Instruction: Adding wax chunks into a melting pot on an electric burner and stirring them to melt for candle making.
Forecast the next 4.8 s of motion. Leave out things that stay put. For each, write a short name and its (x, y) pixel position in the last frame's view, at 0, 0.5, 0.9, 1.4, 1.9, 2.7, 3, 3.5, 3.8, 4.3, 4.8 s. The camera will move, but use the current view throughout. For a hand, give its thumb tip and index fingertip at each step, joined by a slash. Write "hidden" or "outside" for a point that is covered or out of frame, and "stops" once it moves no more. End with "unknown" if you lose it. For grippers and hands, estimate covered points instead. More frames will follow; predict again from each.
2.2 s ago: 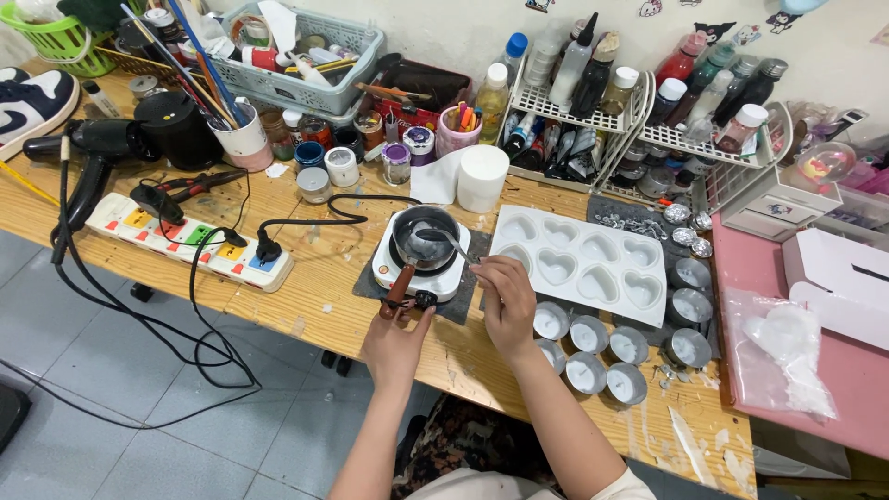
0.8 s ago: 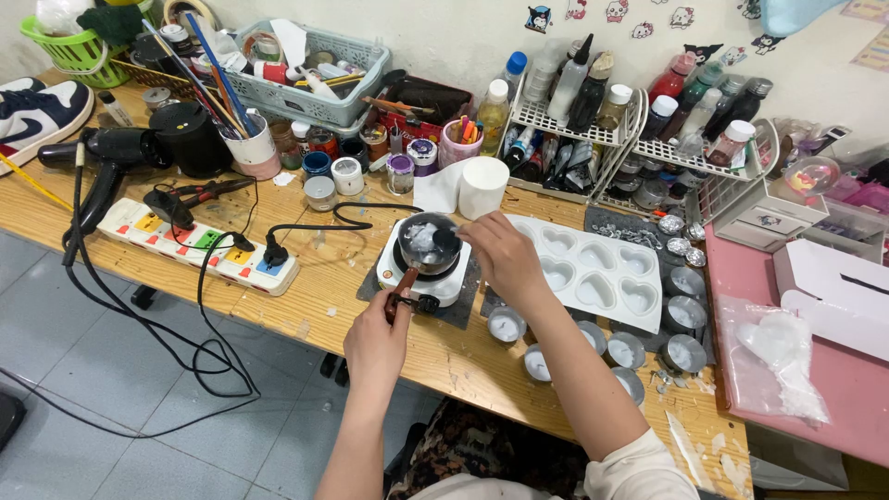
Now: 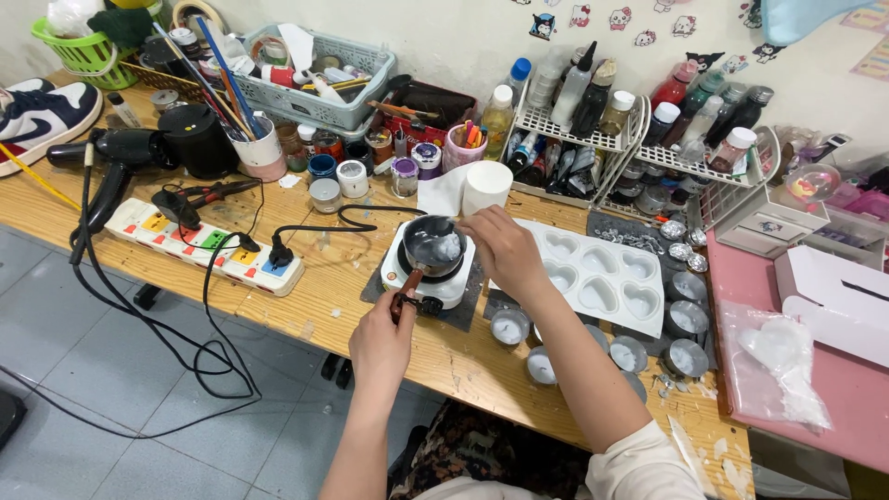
metal spoon: (447, 225) (441, 237) (453, 227) (457, 242) (463, 246) (459, 234) (465, 233) (464, 224) (455, 245) (469, 226) (458, 247)
right hand: (469, 234)/(464, 226) (461, 241)/(455, 234) (470, 233)/(465, 226) (467, 232)/(466, 227) (495, 220)/(486, 227) (475, 226)/(476, 221) (499, 222)/(489, 222) (495, 227)/(491, 225) (475, 222)/(473, 224) (511, 210)/(502, 213) (480, 231)/(477, 233)

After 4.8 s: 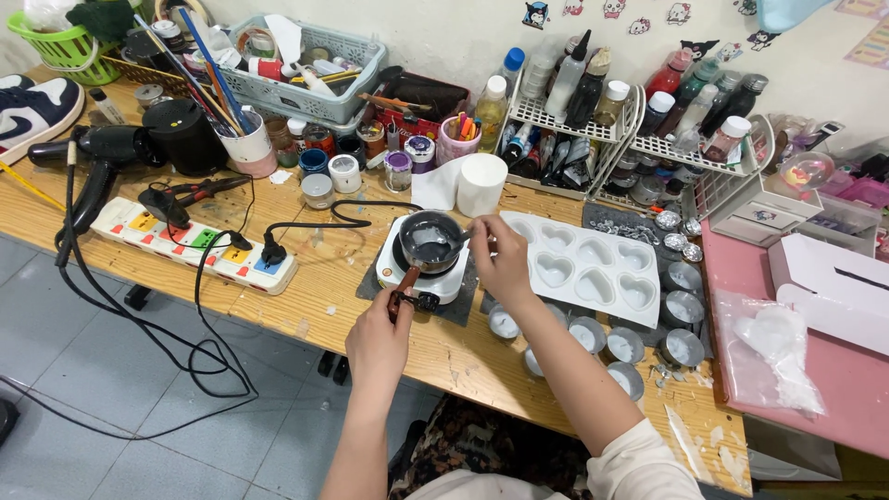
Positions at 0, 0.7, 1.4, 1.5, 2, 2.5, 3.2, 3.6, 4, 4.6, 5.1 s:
metal spoon: (454, 242) (463, 212) (464, 230) (464, 223) (456, 239) (462, 233) (455, 244) (463, 228) (459, 222) (463, 231) (460, 221)
right hand: (476, 225)/(473, 227) (497, 213)/(492, 212) (507, 209)/(494, 216) (510, 205)/(498, 209) (482, 216)/(479, 220) (506, 212)/(494, 219) (478, 230)/(474, 234) (513, 208)/(500, 215) (488, 222)/(485, 224) (507, 210)/(494, 217) (482, 226)/(480, 222)

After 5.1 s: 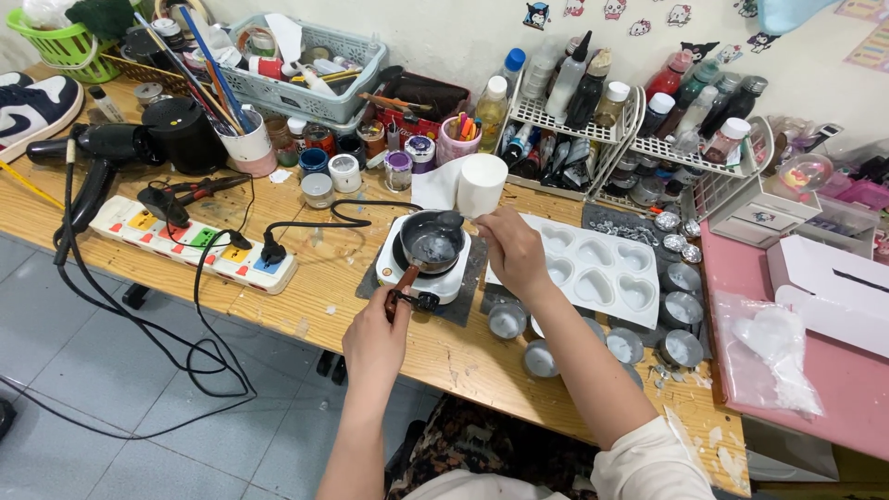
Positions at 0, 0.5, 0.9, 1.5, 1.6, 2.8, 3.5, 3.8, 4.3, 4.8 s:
left hand: (405, 300)/(396, 294) (376, 270)/(366, 279) (391, 265)/(373, 265) (389, 266)/(380, 261) (389, 266)/(380, 262) (394, 266)/(382, 265) (395, 267)/(382, 267) (395, 268)/(382, 268) (396, 269)/(381, 270) (397, 273)/(382, 276)
right hand: (481, 226)/(480, 221) (481, 224)/(478, 221) (475, 226)/(475, 220) (508, 212)/(498, 214) (502, 218)/(496, 216) (490, 221)/(487, 221) (479, 240)/(479, 236) (479, 238)/(476, 234) (475, 238)/(475, 233) (497, 225)/(491, 226)

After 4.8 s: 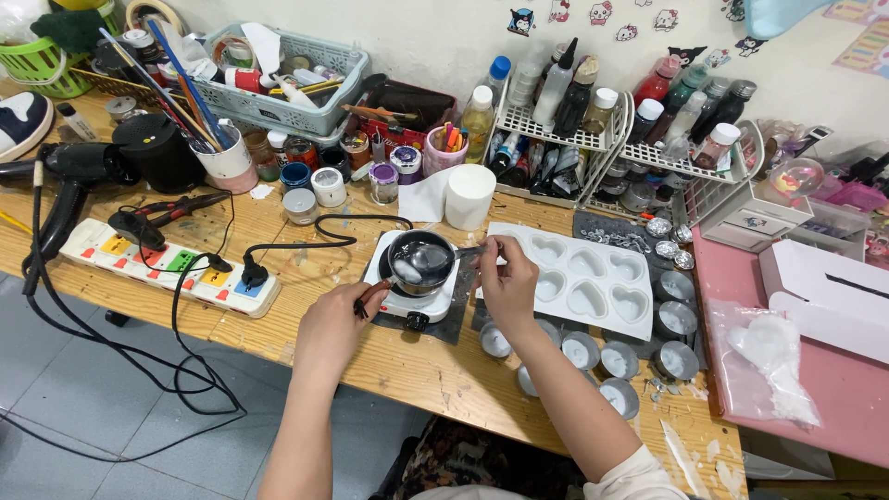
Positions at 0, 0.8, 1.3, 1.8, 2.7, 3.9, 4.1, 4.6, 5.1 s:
right hand: (486, 244)/(480, 244) (466, 256)/(460, 252) (494, 239)/(483, 241) (471, 264)/(467, 261) (465, 253)/(461, 251) (482, 243)/(472, 250) (500, 231)/(485, 238) (490, 245)/(484, 242) (490, 233)/(477, 241)

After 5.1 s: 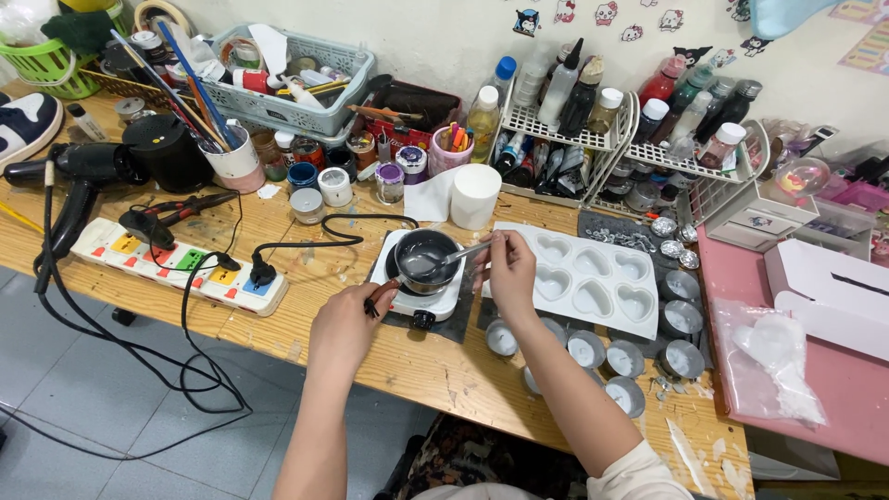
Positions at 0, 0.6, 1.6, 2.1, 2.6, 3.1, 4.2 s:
metal spoon: (460, 254) (461, 232) (461, 232) (462, 259) (460, 234) (451, 259) (453, 259)
right hand: (496, 234)/(484, 242) (497, 242)/(491, 238) (499, 238)/(492, 235) (490, 241)/(480, 249) (499, 234)/(490, 232) (474, 257)/(471, 254) (477, 254)/(473, 252)

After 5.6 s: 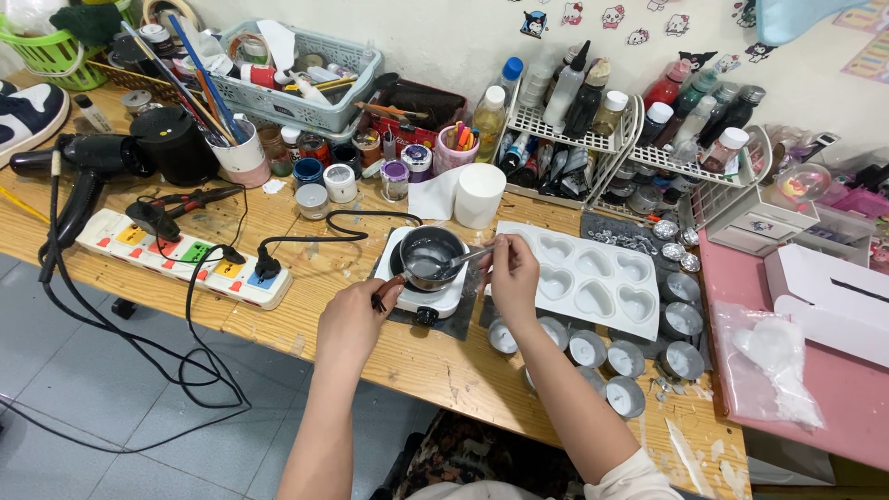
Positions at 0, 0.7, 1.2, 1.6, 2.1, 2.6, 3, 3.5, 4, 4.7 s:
metal spoon: (464, 258) (463, 230) (460, 251) (463, 261) (471, 240) (465, 247) (466, 257) (463, 232) (464, 253) (455, 247)
right hand: (498, 239)/(486, 247) (501, 243)/(493, 238) (487, 254)/(484, 253) (494, 244)/(484, 253) (523, 227)/(508, 231) (494, 248)/(490, 247) (503, 234)/(491, 243) (494, 240)/(488, 235) (496, 244)/(488, 244) (464, 246)/(466, 241)

